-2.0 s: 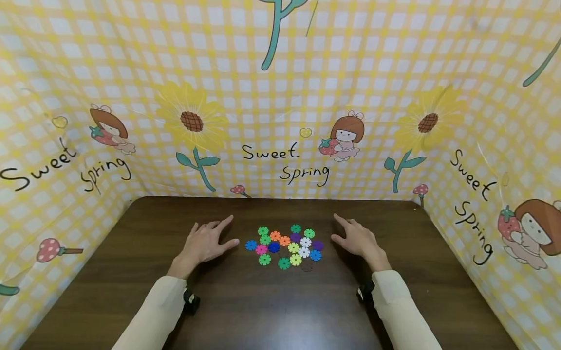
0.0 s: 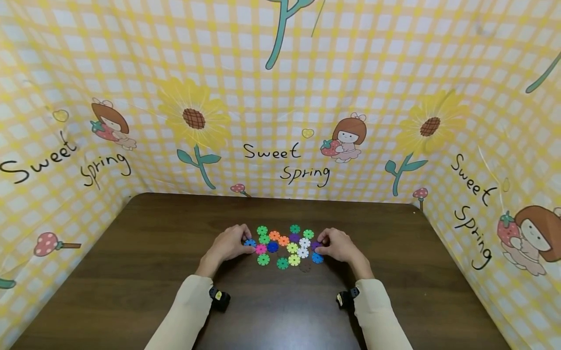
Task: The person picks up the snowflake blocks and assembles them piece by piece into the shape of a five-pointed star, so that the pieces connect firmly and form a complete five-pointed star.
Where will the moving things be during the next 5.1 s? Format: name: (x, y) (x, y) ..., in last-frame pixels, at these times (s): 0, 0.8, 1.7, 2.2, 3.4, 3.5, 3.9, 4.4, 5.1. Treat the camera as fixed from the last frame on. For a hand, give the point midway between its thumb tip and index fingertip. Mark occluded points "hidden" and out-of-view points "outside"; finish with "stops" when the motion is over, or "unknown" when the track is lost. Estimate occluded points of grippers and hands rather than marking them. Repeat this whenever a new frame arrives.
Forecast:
blue snowflake block: (250, 244) (249, 244) (260, 247) (269, 245) (277, 247) stops
purple snowflake block: (316, 246) (314, 247) (307, 240) (300, 236) (285, 241) stops
left hand: (244, 243) (243, 245) (252, 247) (261, 246) (268, 241) (269, 241) (270, 237) (272, 240) (270, 243)
right hand: (307, 245) (305, 247) (297, 239) (292, 237) (277, 240) (278, 239) (277, 237) (278, 239) (292, 248)

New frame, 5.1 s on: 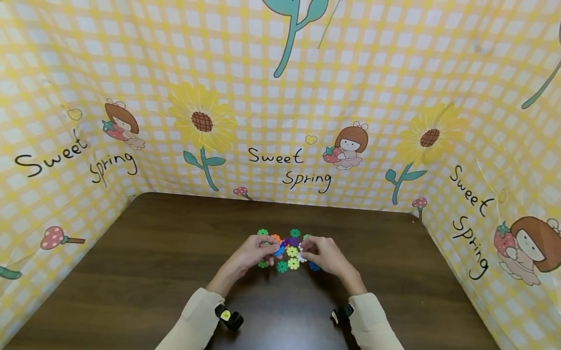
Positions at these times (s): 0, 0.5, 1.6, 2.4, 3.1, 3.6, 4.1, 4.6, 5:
blue snowflake block: (279, 249) (281, 249) (282, 251) (284, 250) (286, 250) (287, 250) (286, 253) (291, 248) (312, 243)
purple snowflake block: (286, 242) (287, 242) (288, 243) (289, 241) (290, 241) (291, 240) (291, 242) (298, 240) (320, 238)
blue snowflake block: (314, 266) (315, 264) (308, 252) (294, 247) (292, 247) (292, 247) (292, 249) (299, 245) (320, 242)
left hand: (271, 245) (272, 246) (274, 248) (274, 247) (276, 246) (277, 246) (277, 249) (273, 250) (260, 255)
right hand: (292, 251) (304, 262) (298, 253) (285, 247) (283, 247) (284, 248) (282, 250) (293, 246) (313, 241)

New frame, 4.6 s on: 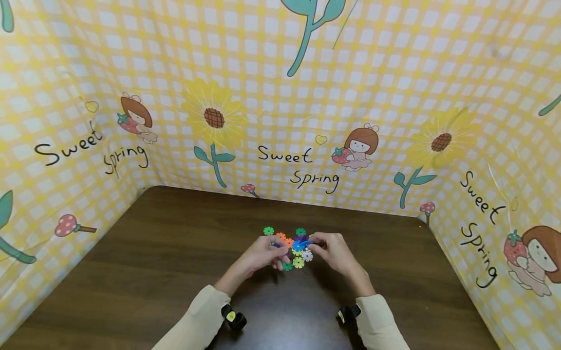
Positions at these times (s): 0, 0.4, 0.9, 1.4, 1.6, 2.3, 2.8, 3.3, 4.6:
blue snowflake block: (297, 247) (318, 242) (332, 240) stops
purple snowflake block: (304, 239) (326, 238) (340, 236) stops
blue snowflake block: (306, 244) (326, 242) (339, 241) stops
light green snowflake block: (269, 260) (269, 260) (269, 260) (269, 260) (269, 260) (266, 259) (270, 259) (273, 260) (286, 253)
brown snowflake block: (309, 270) (309, 270) (309, 270) (309, 270) (309, 270) (308, 269) (309, 269) (307, 267) (298, 249)
left hand: (279, 248) (266, 253) (262, 258) (261, 259) (262, 259) (261, 257) (265, 260) (267, 260) (277, 248)
right hand: (299, 245) (319, 241) (333, 239) (325, 238) (318, 240) (297, 265) (300, 270) (300, 265) (290, 252)

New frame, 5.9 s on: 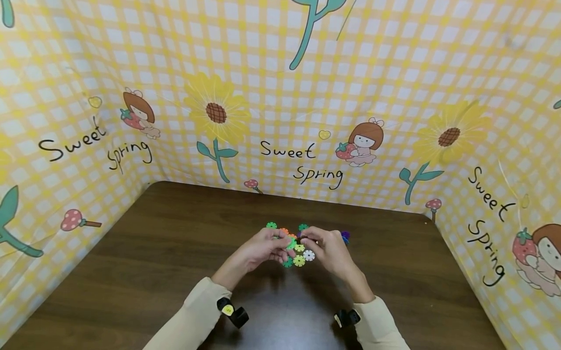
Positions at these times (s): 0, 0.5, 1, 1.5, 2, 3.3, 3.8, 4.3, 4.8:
yellow snowflake block: (299, 261) (299, 261) (299, 261) (299, 261) (297, 260) (301, 247) stops
right hand: (291, 238) (293, 238) (290, 239) (289, 242) (286, 257) (292, 246) (291, 245) stops

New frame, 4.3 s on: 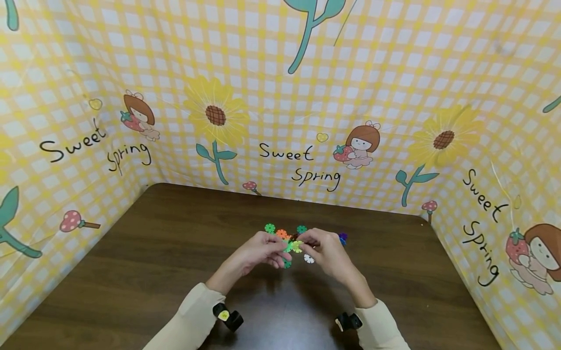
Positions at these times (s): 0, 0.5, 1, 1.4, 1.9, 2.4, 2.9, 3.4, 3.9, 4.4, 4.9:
light green snowflake block: (289, 247) (292, 246) (296, 248) (315, 256) (329, 258) (336, 253) (334, 254) hidden hidden hidden hidden
brown snowflake block: (294, 238) (296, 237) (311, 242) (322, 246) (335, 250) (342, 246) stops
yellow snowflake block: (297, 245) (299, 243) (305, 247) (323, 253) (337, 256) (345, 252) stops
pink snowflake block: hidden hidden hidden hidden (268, 246) (268, 246) (267, 245) (270, 251) (276, 251) (282, 252) (288, 253)
white snowflake block: (309, 258) (309, 258) (309, 258) (309, 258) (309, 258) (309, 258) (309, 258) (310, 257) (309, 260) (304, 259) (298, 253)
left hand: (280, 247) (283, 246) (282, 247) (271, 238) (258, 239) (255, 241) (258, 244) (261, 250) (270, 250) (274, 250) (279, 250)
right hand: (288, 244) (290, 242) (296, 246) (313, 253) (327, 255) (335, 249) (321, 245) (302, 251) (298, 259) (294, 256) (290, 252)

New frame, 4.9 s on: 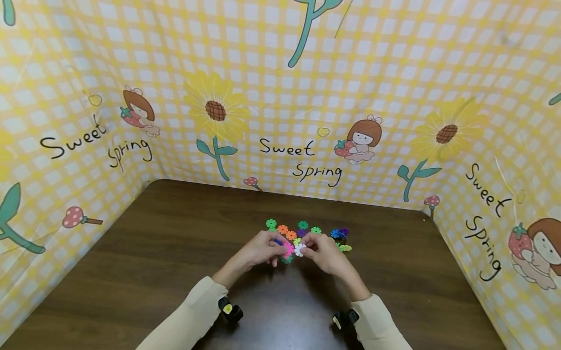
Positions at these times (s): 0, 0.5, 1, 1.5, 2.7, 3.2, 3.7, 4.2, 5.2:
white snowflake block: (299, 249) (297, 248) (296, 244) (295, 243) (284, 241) (287, 242) (289, 241) (290, 241) (296, 240)
dark green snowflake block: (287, 259) (287, 259) (287, 259) (287, 259) (289, 258) (293, 260) (294, 254) (297, 247) (299, 243)
right hand: (291, 247) (288, 246) (287, 242) (284, 241) (278, 259) (282, 261) (285, 253) (287, 247) (290, 244)

